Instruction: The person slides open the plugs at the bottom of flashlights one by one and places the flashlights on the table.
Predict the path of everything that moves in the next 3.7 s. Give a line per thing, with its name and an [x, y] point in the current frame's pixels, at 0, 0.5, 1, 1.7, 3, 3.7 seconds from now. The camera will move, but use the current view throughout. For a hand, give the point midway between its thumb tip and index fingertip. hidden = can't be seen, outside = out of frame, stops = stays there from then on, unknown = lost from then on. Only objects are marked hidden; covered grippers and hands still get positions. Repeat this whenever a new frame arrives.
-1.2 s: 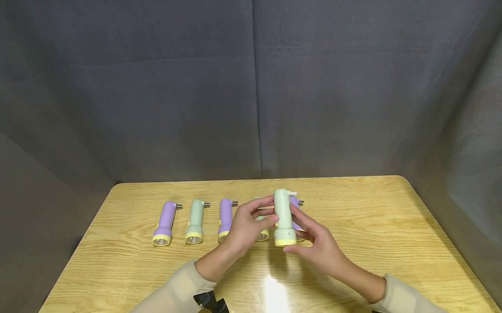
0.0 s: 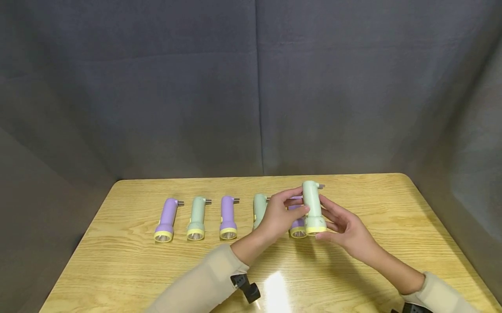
pale green flashlight: [313, 208] [328, 207] [334, 208] [333, 214] stops
left hand: [305, 195] [318, 194] [324, 194] [324, 201] stops
right hand: [315, 211] [329, 208] [336, 208] [335, 213] stops

